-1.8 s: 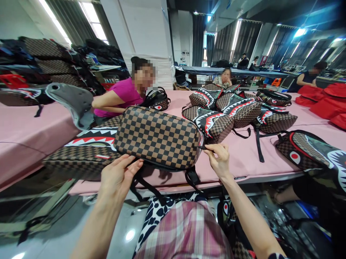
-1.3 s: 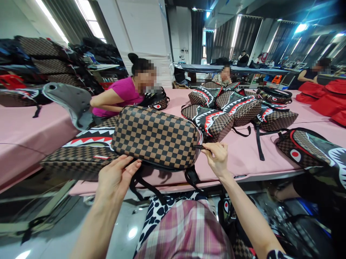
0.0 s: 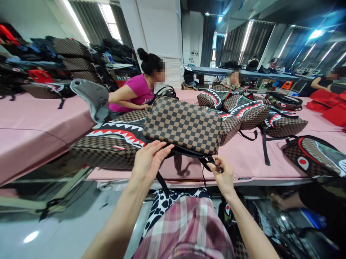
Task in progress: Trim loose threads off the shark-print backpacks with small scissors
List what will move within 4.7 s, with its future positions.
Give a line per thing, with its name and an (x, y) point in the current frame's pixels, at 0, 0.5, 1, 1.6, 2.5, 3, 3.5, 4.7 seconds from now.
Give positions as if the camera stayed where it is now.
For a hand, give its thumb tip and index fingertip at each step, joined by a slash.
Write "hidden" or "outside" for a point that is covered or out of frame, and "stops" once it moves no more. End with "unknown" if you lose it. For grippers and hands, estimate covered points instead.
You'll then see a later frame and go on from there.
checkered shark-print backpack: (183, 128) (190, 130) (191, 145) (204, 147) (202, 142) (196, 142) (211, 159) (184, 163)
small black thread scissors: (218, 169) (223, 163) (233, 161) (236, 162) (237, 169) (229, 185) (188, 202) (231, 183)
left hand: (163, 145)/(161, 142) (173, 154)/(173, 151) (166, 151)/(156, 143) (183, 141)/(178, 151) (175, 132)/(170, 143) (164, 127)/(161, 138) (178, 144)/(172, 156) (154, 172)/(153, 174)
right hand: (211, 162)/(213, 155) (216, 159)/(220, 157) (225, 158)/(226, 157) (234, 162)/(234, 157) (230, 166)/(230, 171) (223, 180)/(219, 180) (191, 197)/(186, 201) (222, 180)/(221, 173)

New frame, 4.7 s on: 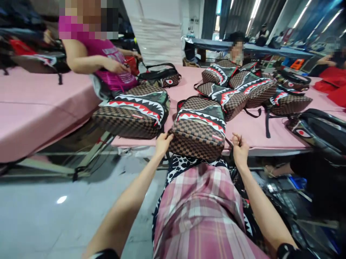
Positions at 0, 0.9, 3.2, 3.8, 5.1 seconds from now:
checkered shark-print backpack: (199, 128) (195, 126) (199, 151) (200, 148) hidden
small black thread scissors: (240, 141) (226, 142) (239, 142) hidden hidden
left hand: (172, 136)/(171, 138) (172, 152)/(173, 157) (184, 183)/(183, 191) (213, 162)/(215, 153) unknown
right hand: (233, 139)/(231, 135) (221, 138)/(220, 135) (232, 142)/(229, 142) (225, 150)/(222, 151) unknown

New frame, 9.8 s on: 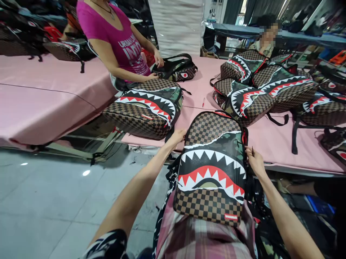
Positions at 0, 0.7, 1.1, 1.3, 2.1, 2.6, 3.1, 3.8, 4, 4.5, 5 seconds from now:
checkered shark-print backpack: (212, 167) (219, 173) (217, 172) (218, 171) (220, 172) (229, 179) (213, 170) (213, 177) (213, 182) (209, 180) (211, 175)
small black thread scissors: (265, 159) (266, 154) (260, 151) (260, 144) (271, 133) (286, 168) (238, 217) (218, 144) (216, 150) (227, 156) (223, 150)
left hand: (190, 129)/(191, 134) (196, 140)/(190, 146) (196, 139)/(189, 144) (201, 125)/(198, 130) (203, 112)/(202, 119) (206, 168)/(206, 168) (221, 154)/(214, 159) (215, 163)/(208, 168) (210, 167)/(205, 170) (201, 162)/(198, 162) (205, 161)/(201, 160)

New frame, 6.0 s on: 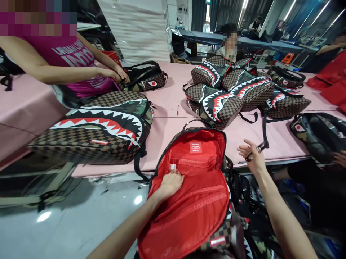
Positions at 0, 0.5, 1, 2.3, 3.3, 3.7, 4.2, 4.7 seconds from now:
checkered shark-print backpack: (188, 191) (192, 181) (207, 165) (210, 171) (203, 179) (194, 195) (183, 211) (193, 224)
small black thread scissors: (251, 155) (240, 151) (226, 145) (220, 154) (218, 164) (228, 178) (212, 191) (214, 210)
right hand: (249, 146)/(238, 145) (233, 179)/(227, 183) (234, 141)/(223, 128) (223, 147)/(217, 137) (223, 159)/(210, 146) (219, 174)/(208, 156) (212, 187)/(200, 182) (217, 206)/(206, 204)

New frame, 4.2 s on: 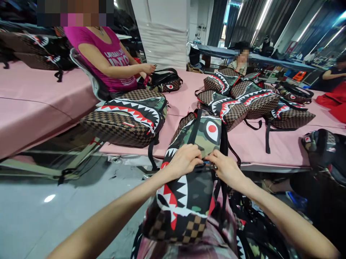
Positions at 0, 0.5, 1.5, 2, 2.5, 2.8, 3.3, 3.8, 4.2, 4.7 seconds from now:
checkered shark-print backpack: (189, 176) (196, 187) (203, 177) (199, 179) (199, 181) (201, 180) (202, 177) (203, 177) (204, 173) (197, 175)
small black thread scissors: (213, 167) (213, 179) (224, 183) (216, 205) (216, 206) (218, 207) (218, 206) (218, 206) (220, 204) (215, 202)
left hand: (202, 158)/(200, 161) (205, 164)/(220, 145) (206, 187)/(204, 178) (197, 195)/(200, 196) (207, 187)/(207, 179) (210, 184)/(209, 187) (209, 170)/(208, 175) (200, 161)/(202, 164) (130, 167)/(118, 173) (94, 177)/(85, 183)
right hand: (213, 163)/(204, 159) (216, 176)/(207, 174) (218, 189)/(217, 180) (214, 194)/(211, 199) (213, 193)/(214, 201) (214, 192)/(213, 197) (214, 191)/(213, 195) (214, 191)/(213, 196) (215, 191)/(214, 195) (210, 190)/(208, 193)

